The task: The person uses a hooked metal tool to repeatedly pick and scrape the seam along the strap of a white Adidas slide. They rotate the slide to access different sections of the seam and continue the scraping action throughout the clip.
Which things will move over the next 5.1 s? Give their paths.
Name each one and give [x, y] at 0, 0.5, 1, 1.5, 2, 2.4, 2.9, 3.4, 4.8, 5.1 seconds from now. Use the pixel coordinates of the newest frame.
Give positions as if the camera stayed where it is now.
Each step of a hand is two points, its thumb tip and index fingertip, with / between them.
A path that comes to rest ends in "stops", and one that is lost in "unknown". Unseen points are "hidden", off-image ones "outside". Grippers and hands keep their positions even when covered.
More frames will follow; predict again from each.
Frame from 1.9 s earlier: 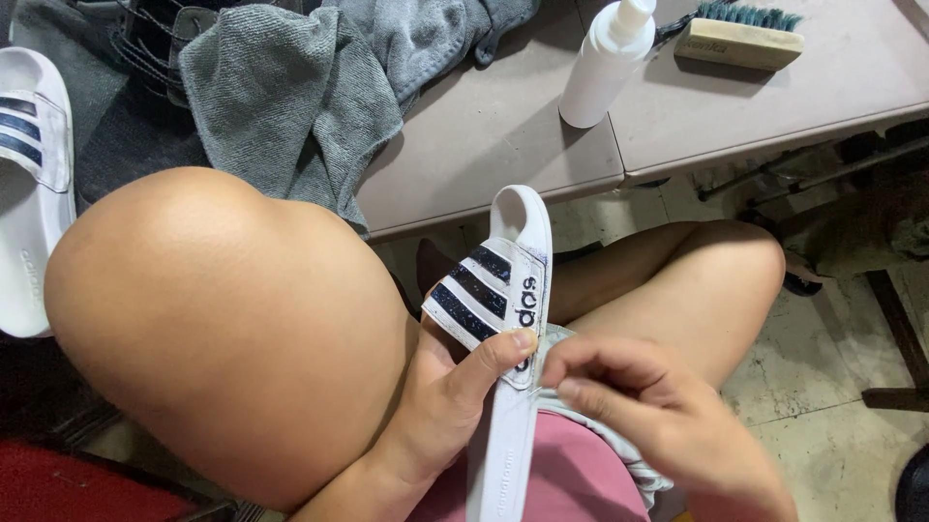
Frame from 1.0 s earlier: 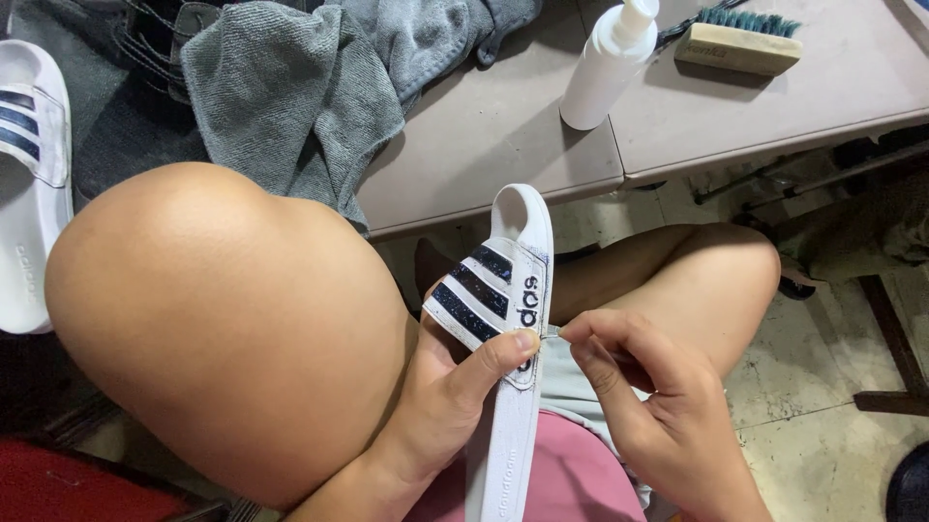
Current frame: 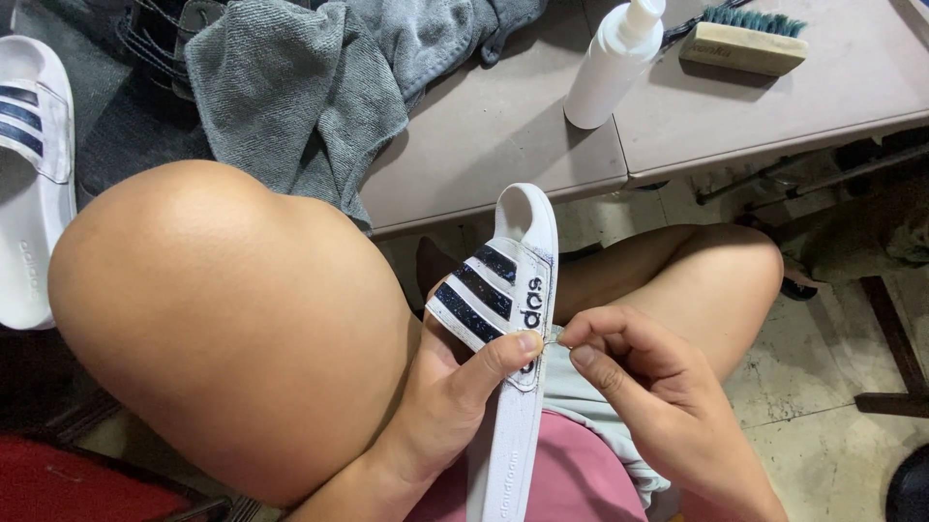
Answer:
hooked metal pick with white handle: [562, 345] [561, 346] [644, 343] [657, 341] [683, 337] [707, 345] [705, 353] [625, 347] [653, 346] [652, 347]
left hand: [529, 334]/[508, 298] [533, 330]/[519, 312] [527, 333]/[496, 289] [530, 331]/[504, 289] [532, 335]/[501, 291] [530, 330]/[506, 295] [530, 332]/[505, 296] [530, 338]/[491, 282] stops
right hand: [579, 354]/[565, 346] [582, 359]/[567, 347] [586, 353]/[578, 352] [592, 350]/[572, 355] [617, 342]/[572, 351] [618, 352]/[576, 356] [616, 358]/[583, 363] [594, 352]/[586, 342] [605, 347]/[572, 345] [602, 350]/[569, 344]

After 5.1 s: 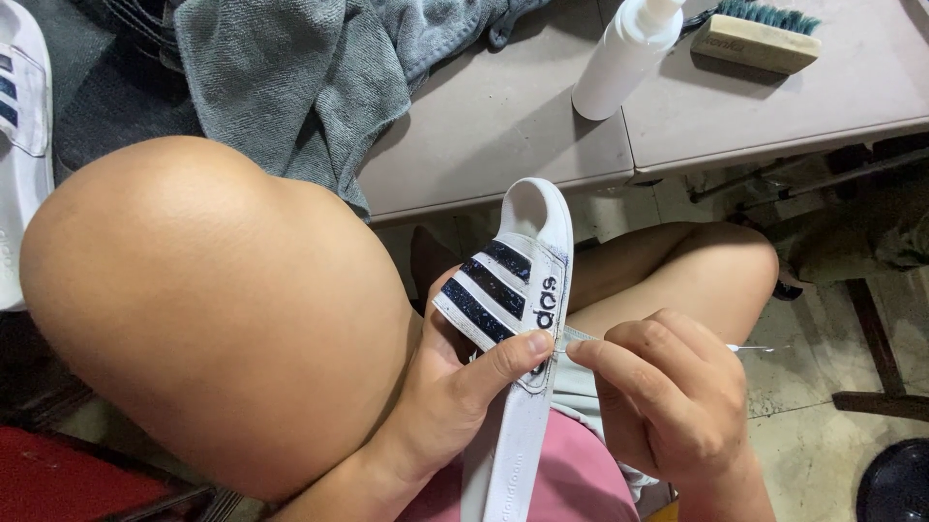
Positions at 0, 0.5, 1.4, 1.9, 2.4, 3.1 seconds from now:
white Adidas slide with navy stripes: [521, 326] [521, 326] [521, 324] [498, 337] [378, 328] [205, 303]
hooked metal pick with white handle: [665, 349] [665, 349] [673, 351] hidden hidden [379, 173]
left hand: [539, 340]/[492, 278] [538, 339]/[494, 277] [538, 337]/[496, 281] [516, 354]/[468, 268] [373, 362]/[382, 285] [223, 304]/[219, 249]
right hand: [612, 351]/[578, 344] [613, 348]/[583, 345] [622, 349]/[578, 340] [609, 367]/[594, 360] [633, 281]/[616, 265] [353, 188]/[316, 185]

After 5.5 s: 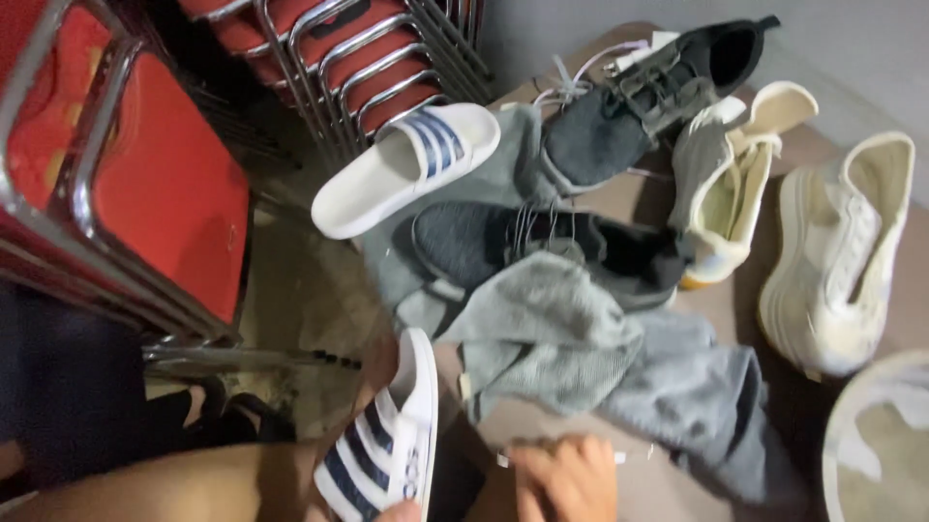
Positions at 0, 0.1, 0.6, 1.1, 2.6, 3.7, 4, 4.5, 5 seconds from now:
white Adidas slide with navy stripes: hidden [374, 484] outside outside outside outside outside outside outside
hooked metal pick with white handle: [569, 458] [569, 464] outside hidden outside outside outside outside outside
right hand: [522, 472]/[512, 453] [525, 472]/[510, 459] outside outside outside outside outside outside outside

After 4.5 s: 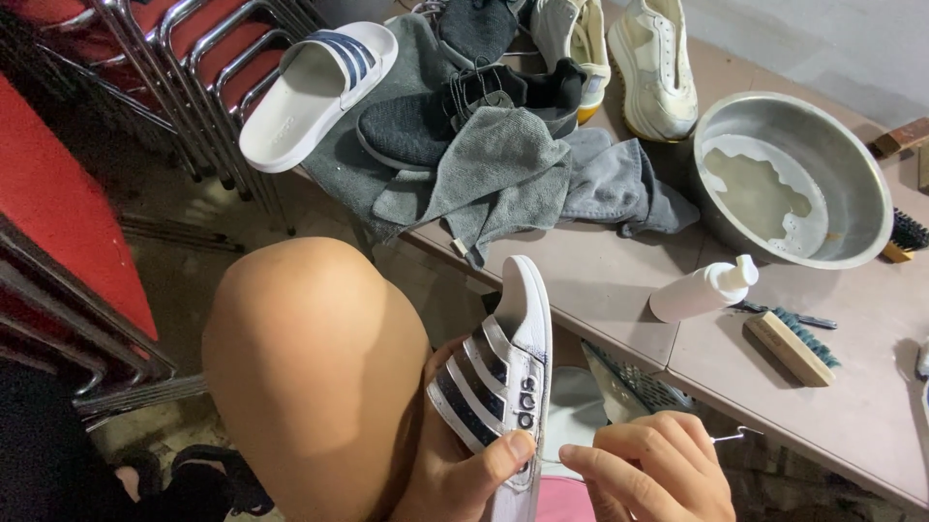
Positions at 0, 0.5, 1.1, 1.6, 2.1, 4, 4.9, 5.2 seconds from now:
white Adidas slide with navy stripes: [504, 413] [518, 419] [516, 409] [515, 418] [480, 388] hidden [447, 260] [446, 245]
hooked metal pick with white handle: [642, 451] [652, 451] [661, 440] [691, 458] [639, 320] [589, 260] [580, 251] [572, 228]
left hand: [517, 445]/[480, 343] [531, 441]/[489, 344] [531, 440]/[490, 344] [531, 449]/[477, 346] [491, 413]/[498, 381] unknown
right hand: [582, 458]/[567, 448] [590, 456]/[574, 445] [591, 431]/[575, 439] [600, 449]/[590, 461] [592, 341]/[574, 341] [547, 270]/[532, 266] [539, 269]/[528, 268] [539, 240]/[528, 239]

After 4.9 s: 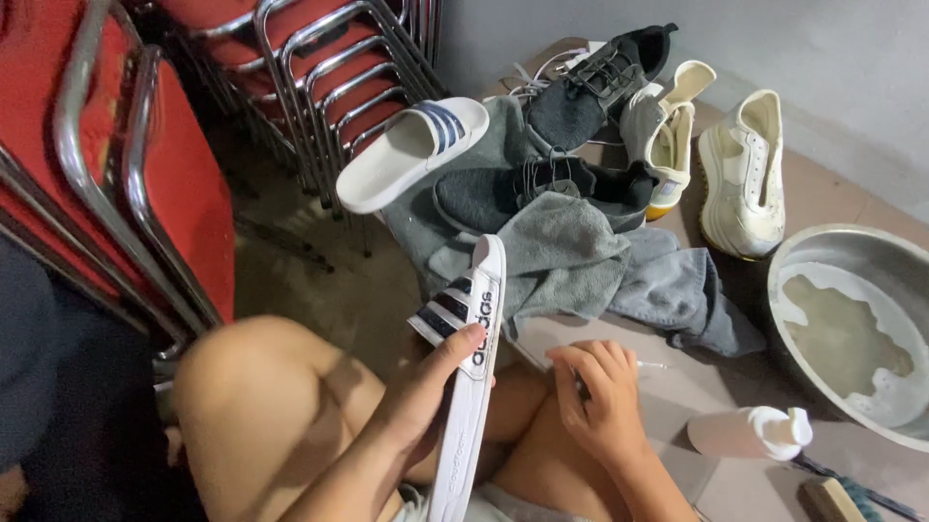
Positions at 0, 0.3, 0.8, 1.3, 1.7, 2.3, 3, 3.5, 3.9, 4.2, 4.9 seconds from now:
white Adidas slide with navy stripes: [467, 345] [467, 332] [480, 293] [497, 308] [485, 325] [481, 328] [479, 334] [477, 331] [475, 337] [475, 331] [477, 330]
hooked metal pick with white handle: [607, 362] [581, 347] [601, 323] [624, 312] [615, 318] [611, 318] [611, 321] [614, 320] [611, 321] [611, 321] [602, 325]
left hand: [475, 341]/[479, 353] [475, 327]/[475, 300] [493, 300]/[510, 326] [514, 316]/[472, 268] [498, 337]/[474, 298] [494, 341]/[461, 293] [489, 341]/[460, 301] [491, 340]/[461, 294] [489, 346]/[459, 303] [488, 340]/[453, 297] [491, 341]/[453, 288]
right hand: [562, 370]/[550, 367] [548, 351]/[536, 349] [554, 325]/[541, 316] [575, 321]/[561, 317] [569, 331]/[552, 335] [558, 343]/[544, 336] [550, 354]/[536, 336] [553, 346]/[534, 335] [556, 359]/[532, 335] [555, 358]/[532, 336] [548, 338]/[541, 323]

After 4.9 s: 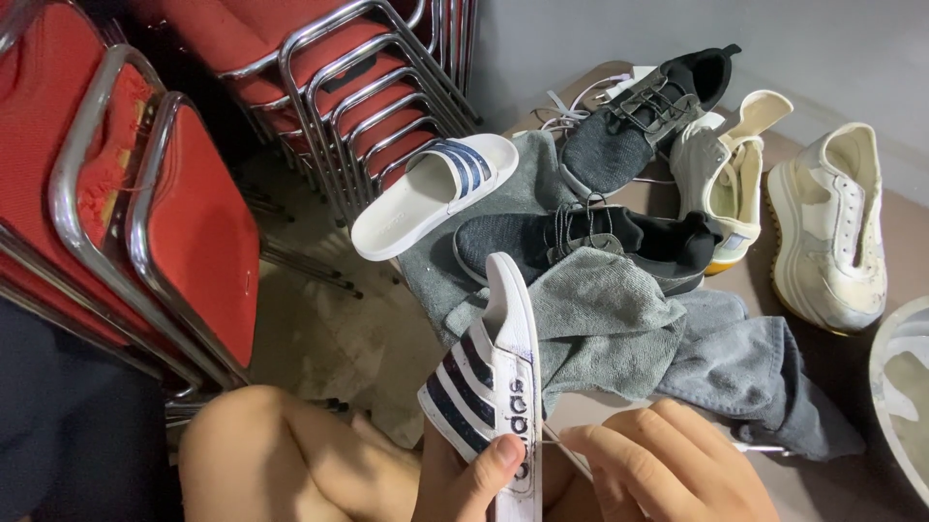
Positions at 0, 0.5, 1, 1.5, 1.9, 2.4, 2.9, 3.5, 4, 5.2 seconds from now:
hooked metal pick with white handle: [662, 445] [647, 454] [660, 455] [653, 441] [664, 433] [677, 438] [693, 445] [691, 442] [696, 447] [679, 442]
left hand: [512, 444]/[471, 352] [508, 445]/[478, 354] [515, 446]/[484, 346] [510, 435]/[491, 352] [509, 433]/[485, 347] [521, 444]/[457, 347] [518, 459]/[436, 344] [518, 456]/[450, 343] [525, 458]/[441, 339] [507, 435]/[473, 349]
right hand: [586, 453]/[577, 427] [576, 447]/[566, 440] [593, 447]/[568, 432] [585, 459]/[569, 452] [591, 455]/[569, 448] [593, 464]/[573, 446] [591, 470]/[571, 450] [594, 464]/[574, 449] [598, 453]/[574, 446] [599, 465]/[562, 435]

